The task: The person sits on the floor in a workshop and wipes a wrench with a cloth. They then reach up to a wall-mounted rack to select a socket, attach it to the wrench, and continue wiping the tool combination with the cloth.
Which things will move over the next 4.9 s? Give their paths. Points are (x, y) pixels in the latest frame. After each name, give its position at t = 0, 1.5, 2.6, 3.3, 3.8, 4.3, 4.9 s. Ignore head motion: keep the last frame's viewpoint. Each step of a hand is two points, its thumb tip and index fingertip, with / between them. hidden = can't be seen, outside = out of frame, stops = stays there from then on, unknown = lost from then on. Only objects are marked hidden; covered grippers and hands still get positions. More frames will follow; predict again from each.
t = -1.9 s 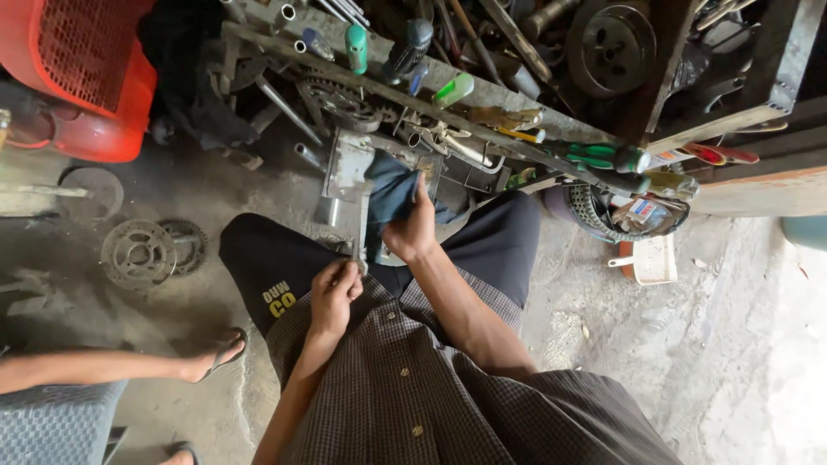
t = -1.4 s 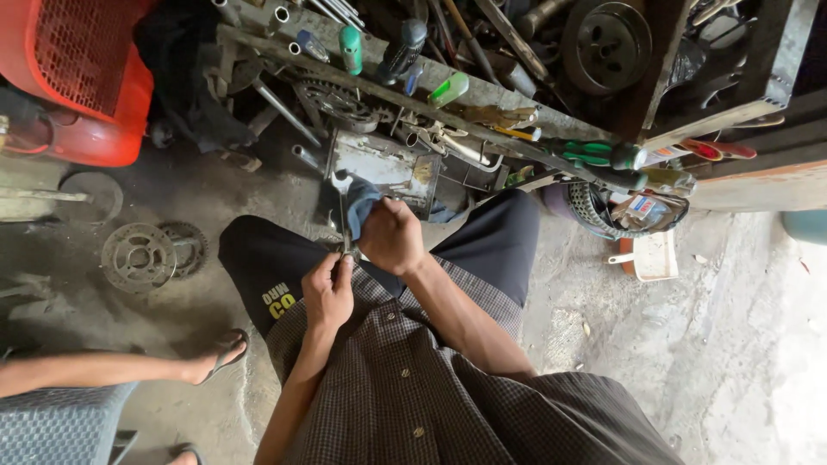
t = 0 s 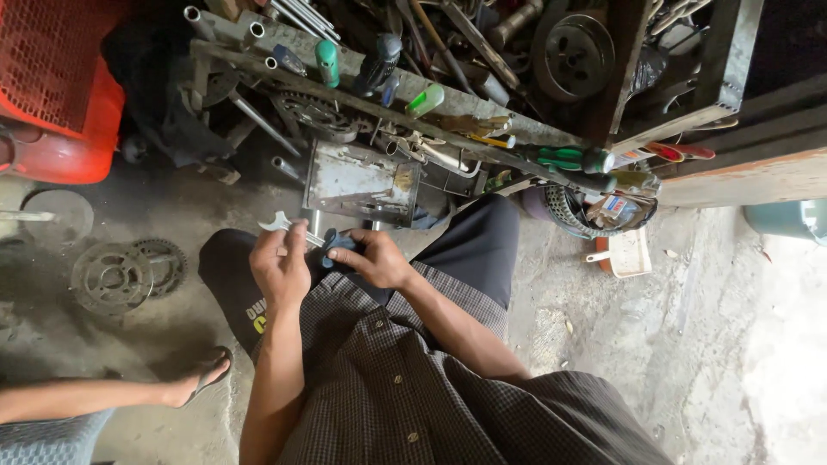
silver open-end wrench: (308, 235) (300, 262) (331, 243) (370, 208) (382, 212) (377, 213) (368, 203)
dark blue cloth: (337, 248) (437, 95) (349, 142) stops
left hand: (301, 226)/(306, 224) (276, 255)/(284, 257) (305, 263)/(311, 253) (362, 301)/(355, 270) unknown
right hand: (333, 256)/(332, 251) (488, 53)/(472, 11) (358, 210)/(357, 216) (354, 223)/(352, 230) (374, 231)/(372, 233) (370, 228)/(367, 230) (358, 222)/(356, 225)

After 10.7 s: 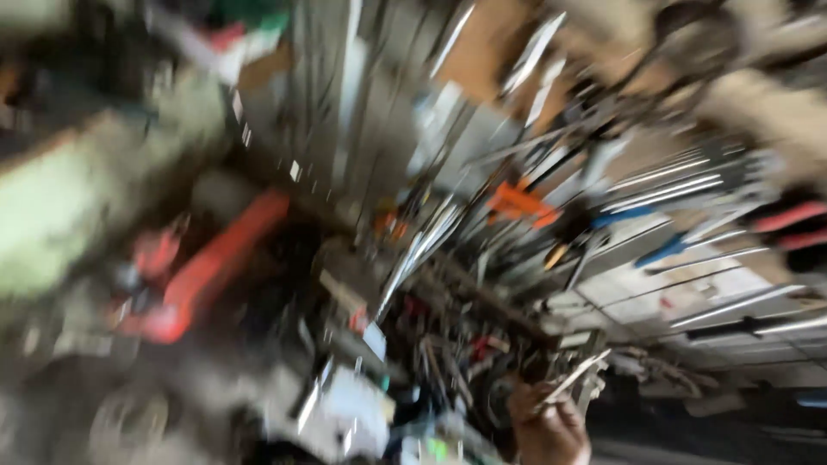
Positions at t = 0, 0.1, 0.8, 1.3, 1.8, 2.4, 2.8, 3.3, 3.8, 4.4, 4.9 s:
silver open-end wrench: (569, 382) (525, 402) (319, 442) (320, 431) (337, 437) (345, 451) (315, 451) (300, 441) (232, 426) (254, 436) (300, 452)
dark blue cloth: (433, 433) (433, 433) (433, 433) (433, 433) (433, 433) (463, 461) outside (417, 447) outside (349, 448) outside
right hand: (552, 411)/(538, 399) (507, 433)/(498, 418) (322, 463)/(319, 463) (325, 447)/(320, 447) outside/(348, 458) (503, 445)/(482, 424) (500, 444)/(496, 433) (497, 404)/(494, 401) (349, 426)/(351, 417) (375, 434)/(375, 425) (392, 459)/(385, 458)

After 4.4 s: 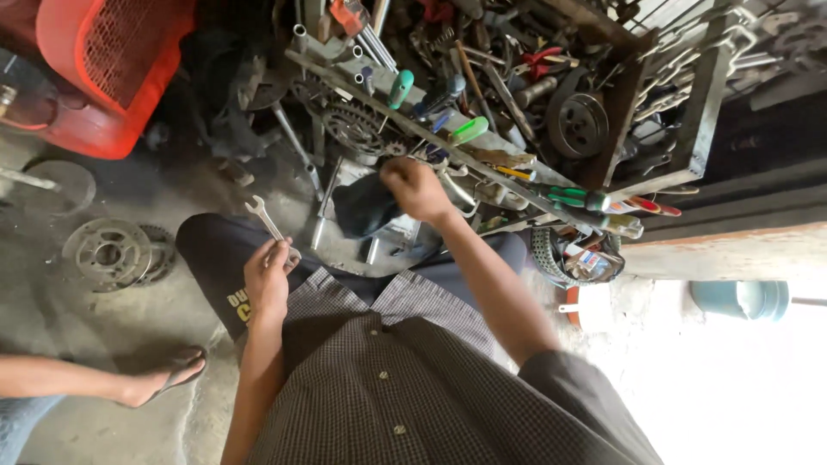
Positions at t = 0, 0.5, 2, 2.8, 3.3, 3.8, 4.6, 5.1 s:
silver open-end wrench: (273, 229) (325, 230) (357, 255) (366, 243) (357, 238) (334, 232) (345, 233) (343, 237)
dark blue cloth: (366, 204) (394, 222) (365, 241) (357, 237) (348, 249) (341, 227) (347, 217) (350, 220)
left hand: (282, 244)/(288, 239) (330, 246)/(334, 241) (362, 256)/(360, 254) (353, 264)/(351, 261) (348, 258)/(344, 259) (332, 243)/(327, 243) (348, 243)/(340, 243) (329, 234)/(351, 254)
right hand: (386, 182)/(384, 177) (413, 204)/(406, 206) (376, 244)/(367, 242) (364, 247)/(354, 248) (354, 237)/(344, 252) (361, 200)/(345, 204) (357, 201)/(354, 213) (357, 202)/(350, 214)

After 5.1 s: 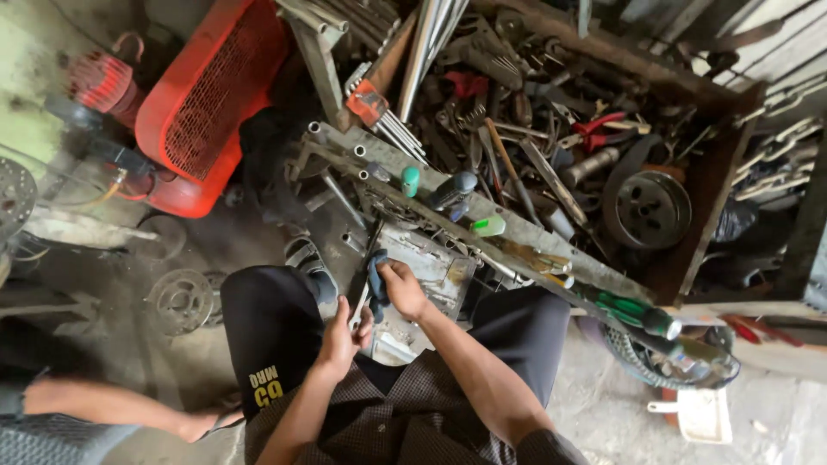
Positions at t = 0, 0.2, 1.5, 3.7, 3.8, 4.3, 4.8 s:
silver open-end wrench: (360, 305) (362, 293) (362, 280) hidden hidden (393, 260) (410, 243)
dark blue cloth: (377, 280) (376, 284) (384, 282) hidden hidden hidden (409, 279)
left hand: (345, 303)/(368, 324) (353, 304)/(360, 319) (362, 301)/(358, 310) unknown

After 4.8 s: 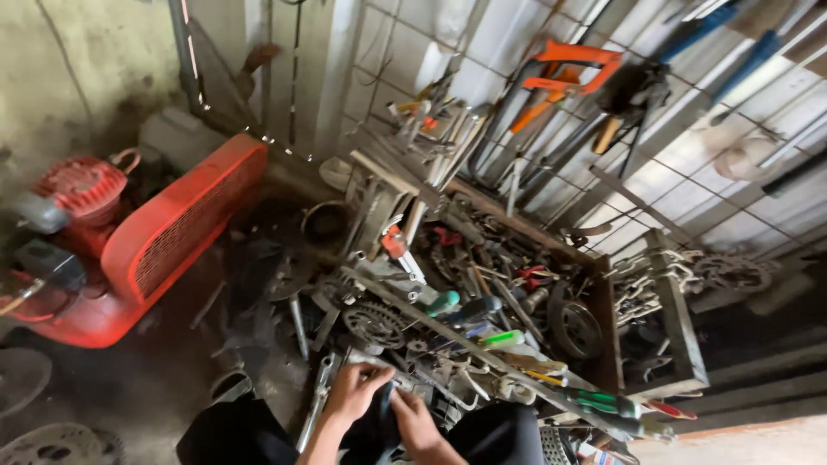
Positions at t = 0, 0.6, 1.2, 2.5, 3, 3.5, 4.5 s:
silver open-end wrench: (384, 380) (365, 387) (345, 394) (327, 397) (356, 399) (298, 389) (338, 414)
dark blue cloth: (375, 420) (364, 422) (350, 424) (368, 422) (369, 409) (367, 432) (369, 422)
left hand: (390, 374)/(386, 376) (359, 368)/(358, 377) (339, 377)/(340, 380) (321, 394)/(324, 389) (360, 392)/(357, 389) (298, 380)/(304, 383) (338, 410)/(341, 407)
right hand: (390, 392)/(379, 393) (378, 401)/(380, 398) (362, 412)/(363, 416) (386, 402)/(377, 396) (362, 419)/(376, 400) (385, 428)/(400, 421) (377, 420)/(379, 407)

